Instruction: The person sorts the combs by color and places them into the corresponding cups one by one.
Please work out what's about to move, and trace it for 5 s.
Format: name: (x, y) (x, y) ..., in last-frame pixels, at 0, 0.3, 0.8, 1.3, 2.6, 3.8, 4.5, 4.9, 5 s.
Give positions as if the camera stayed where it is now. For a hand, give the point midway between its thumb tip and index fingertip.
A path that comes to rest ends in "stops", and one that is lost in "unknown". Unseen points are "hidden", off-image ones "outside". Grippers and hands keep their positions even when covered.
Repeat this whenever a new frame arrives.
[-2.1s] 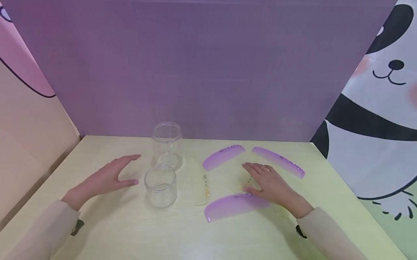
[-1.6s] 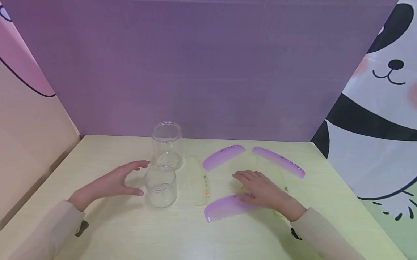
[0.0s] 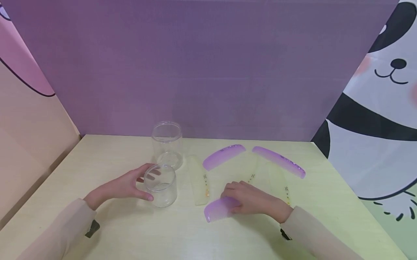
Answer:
purple comb: (232, 205) (232, 204) (232, 203) (234, 206) (237, 189) (223, 153) (206, 141) (193, 136) (191, 134)
right hand: (234, 204) (233, 204) (233, 203) (237, 198) (234, 176) (232, 143) (220, 132) (208, 127) (205, 125)

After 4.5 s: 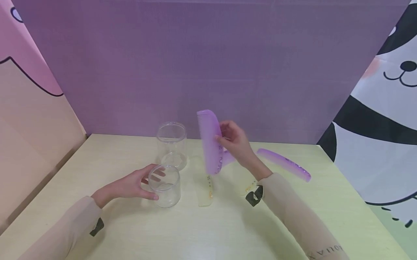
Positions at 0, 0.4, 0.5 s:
purple comb: (210, 142) (198, 137) (196, 135)
right hand: (224, 133) (213, 128) (210, 126)

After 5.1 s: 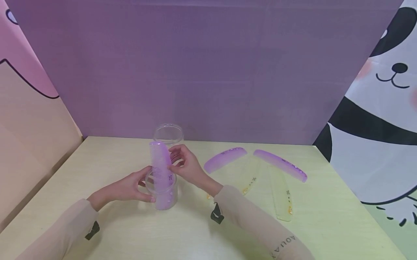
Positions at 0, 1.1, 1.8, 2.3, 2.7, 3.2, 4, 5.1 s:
right hand: (179, 158) (215, 153) (230, 154) (231, 156) (229, 157) stops

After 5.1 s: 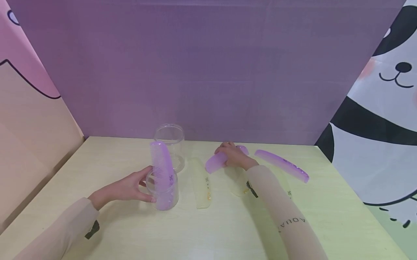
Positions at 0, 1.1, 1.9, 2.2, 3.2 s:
purple comb: (225, 158) (226, 157) (227, 155) (226, 151) (218, 143)
right hand: (228, 158) (231, 156) (234, 152) (234, 148) (227, 138)

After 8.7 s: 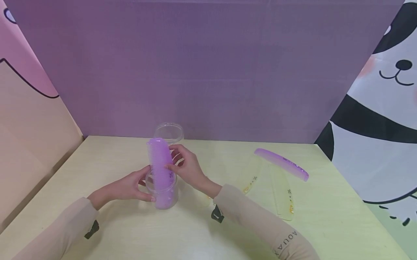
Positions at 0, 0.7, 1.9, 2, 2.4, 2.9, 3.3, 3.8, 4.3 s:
right hand: (176, 156) (179, 155) (185, 151) (189, 151) (207, 149) (231, 149) (249, 149) (271, 150) (283, 151)

